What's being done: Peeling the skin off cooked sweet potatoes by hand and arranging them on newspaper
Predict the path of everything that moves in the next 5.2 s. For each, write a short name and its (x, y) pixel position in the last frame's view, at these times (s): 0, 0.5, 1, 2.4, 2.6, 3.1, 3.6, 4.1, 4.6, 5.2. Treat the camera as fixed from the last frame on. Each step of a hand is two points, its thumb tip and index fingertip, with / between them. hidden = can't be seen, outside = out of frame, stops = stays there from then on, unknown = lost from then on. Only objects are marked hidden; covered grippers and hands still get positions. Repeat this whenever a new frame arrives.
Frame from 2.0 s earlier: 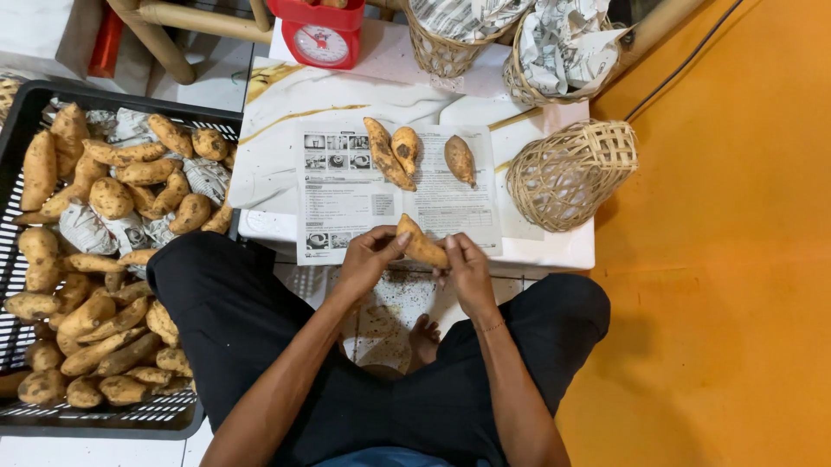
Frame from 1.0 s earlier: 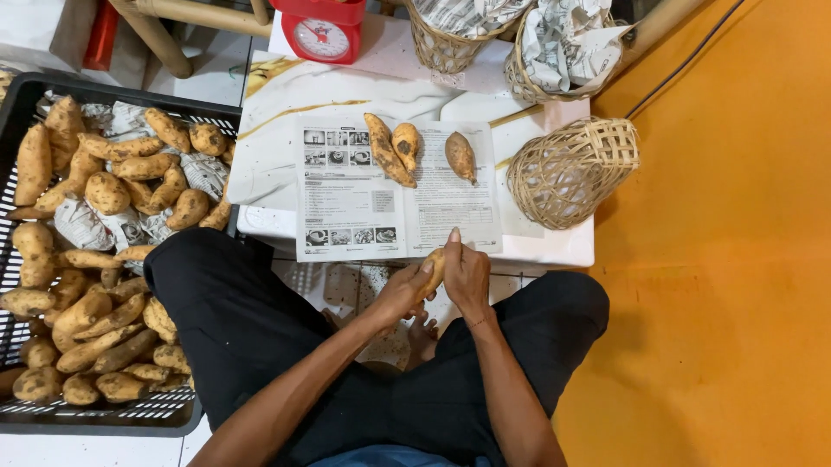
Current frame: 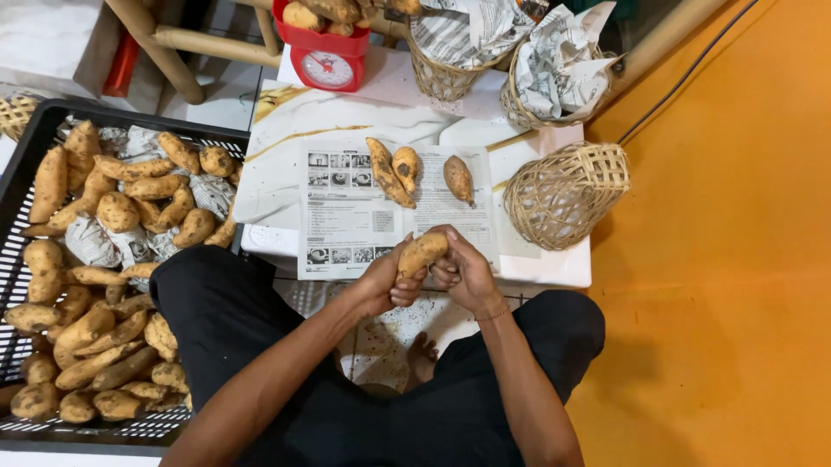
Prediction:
elongated tan sweet potato: (419, 253) (423, 242) (416, 255) (418, 239) (419, 239) (402, 231) (423, 272) (429, 270) (419, 266) (400, 262)
left hand: (408, 234)/(414, 273) (412, 241)/(416, 250) (403, 243)/(414, 272) (415, 250)/(412, 225) (415, 252)/(413, 226) (387, 229)/(400, 240) (412, 255)/(412, 292) (415, 252)/(423, 289) (401, 251)/(412, 280) (378, 233)/(379, 259)
right hand: (451, 224)/(433, 243) (447, 231)/(449, 246) (431, 246)/(430, 225) (444, 237)/(444, 234) (446, 237)/(446, 239) (437, 261)/(447, 272) (433, 241)/(428, 259) (443, 240)/(428, 254) (435, 242)/(425, 251) (409, 267)/(407, 255)

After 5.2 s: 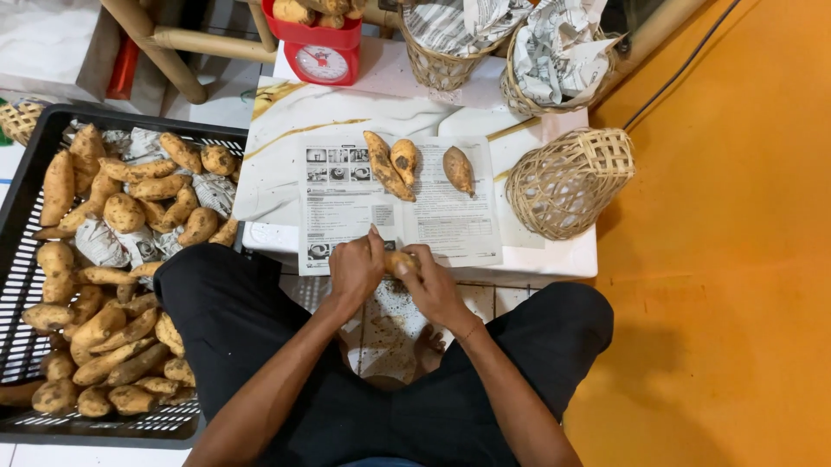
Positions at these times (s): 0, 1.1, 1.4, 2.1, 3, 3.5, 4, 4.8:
elongated tan sweet potato: (396, 263) (386, 261) (394, 281) (386, 266) (405, 243) (436, 306) (410, 252) (427, 267)
left hand: (373, 235)/(376, 261) (411, 242)/(400, 255) (410, 255)/(398, 277) (376, 219)/(379, 246) (391, 228)/(406, 227) (435, 274)/(443, 296) (380, 233)/(417, 245) (415, 250)/(434, 260)
right hand: (405, 268)/(404, 256) (384, 296)/(395, 269) (385, 316)/(398, 330) (380, 289)/(395, 296) (426, 249)/(423, 251) (459, 233)/(432, 255) (392, 264)/(406, 241) (430, 240)/(431, 227)

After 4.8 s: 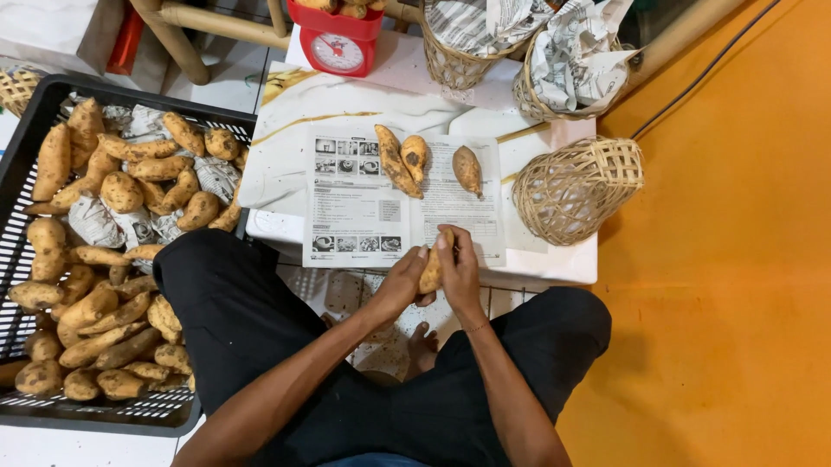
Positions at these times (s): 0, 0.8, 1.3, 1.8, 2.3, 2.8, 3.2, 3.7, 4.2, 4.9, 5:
elongated tan sweet potato: (434, 266) (443, 274) (406, 247) (417, 255) (415, 254) (422, 249) (432, 269) (435, 271) (423, 267) (417, 266) (424, 269)
left hand: (422, 248)/(440, 259) (438, 255)/(448, 278) (397, 232)/(416, 244) (402, 238)/(421, 248) (401, 240)/(420, 250) (403, 237)/(425, 241) (416, 240)/(440, 261) (424, 246)/(434, 267) (410, 233)/(435, 262) (416, 239)/(423, 260) (421, 246)/(427, 265)
right hand: (439, 239)/(440, 226) (471, 227)/(454, 258) (398, 262)/(415, 223) (398, 268)/(419, 227) (394, 277)/(422, 222) (402, 271)/(436, 222) (464, 229)/(442, 242) (468, 232)/(445, 253) (429, 248)/(437, 240) (408, 262)/(423, 237) (421, 248)/(431, 243)

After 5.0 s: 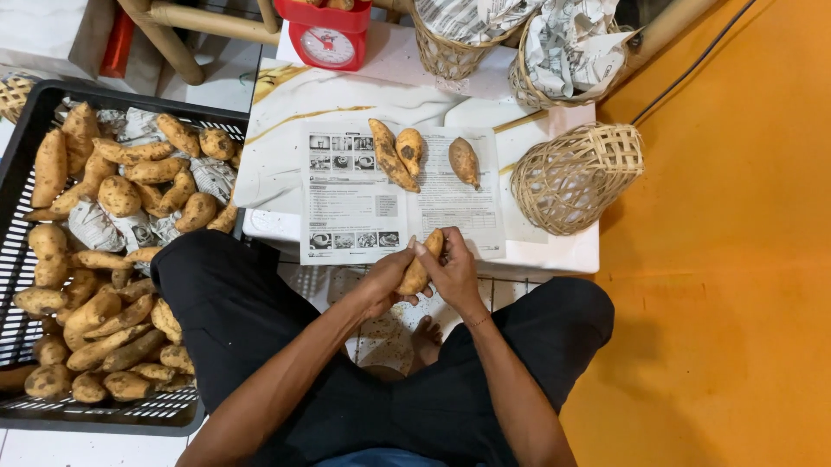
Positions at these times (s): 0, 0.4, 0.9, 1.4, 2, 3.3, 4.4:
elongated tan sweet potato: (422, 265) (434, 270) (424, 268) (405, 268) (420, 229) (427, 291) (428, 252)
left hand: (419, 242)/(426, 261) (434, 254)/(439, 276) (411, 240)/(419, 283) (391, 225)/(392, 258) (417, 229)/(413, 224) (427, 280)/(429, 309) (434, 273)/(425, 246)
right hand: (418, 244)/(428, 239) (452, 228)/(440, 246) (444, 229)/(438, 243) (400, 288)/(408, 260) (424, 246)/(428, 232) (437, 269)/(423, 271) (447, 230)/(441, 228)

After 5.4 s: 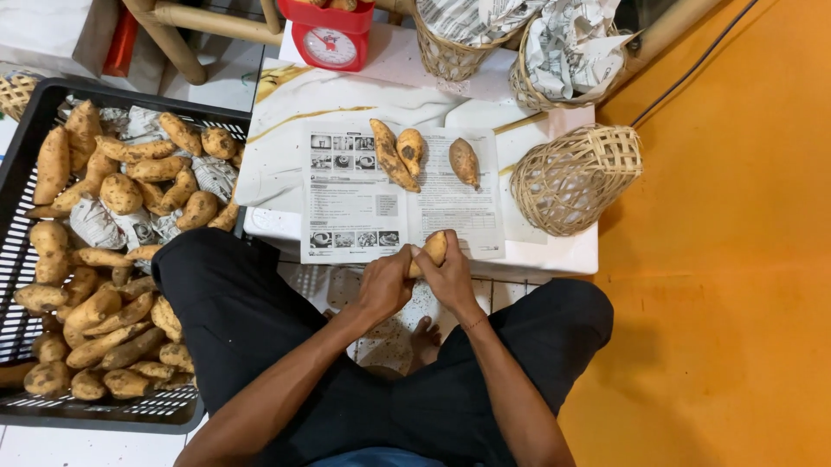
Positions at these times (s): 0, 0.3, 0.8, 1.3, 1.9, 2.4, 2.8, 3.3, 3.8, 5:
elongated tan sweet potato: (430, 253) (432, 267) (427, 257) (419, 247) (468, 220) (395, 258) (397, 287) (407, 242) (397, 251) (390, 223)
left hand: (411, 276)/(410, 265) (411, 270)/(417, 270) (422, 282)/(420, 274) (427, 248)/(416, 279) (381, 214)/(385, 207) (403, 214)/(395, 246) (403, 218)/(380, 260) (402, 232)/(403, 220) (416, 234)/(406, 230) (387, 209)/(393, 211)
right hand: (413, 247)/(427, 244) (447, 232)/(435, 257) (406, 248)/(425, 241) (471, 236)/(462, 214) (459, 232)/(467, 214) (384, 275)/(402, 254) (395, 328)/(393, 310) (411, 256)/(419, 252) (388, 284)/(399, 265) (399, 274)/(401, 231)

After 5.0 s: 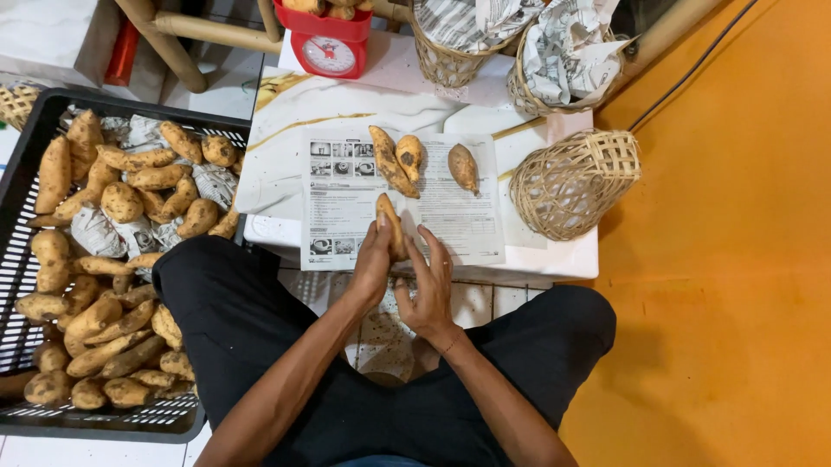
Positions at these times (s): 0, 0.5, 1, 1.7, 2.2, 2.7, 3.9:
elongated tan sweet potato: (391, 227) (449, 304) (390, 227) (433, 263) (423, 279) (436, 276) (395, 260)
left hand: (387, 213)/(394, 215) (451, 285)/(457, 289) (375, 211)/(382, 219) (417, 240)/(429, 269) (424, 263)/(431, 286) (430, 281)/(434, 296) (382, 221)/(390, 235)
right hand: (400, 278)/(402, 235) (495, 231)/(488, 207) (399, 260)/(404, 222) (430, 243)/(435, 258) (424, 252)/(426, 258) (464, 226)/(439, 251) (394, 278)/(390, 239)

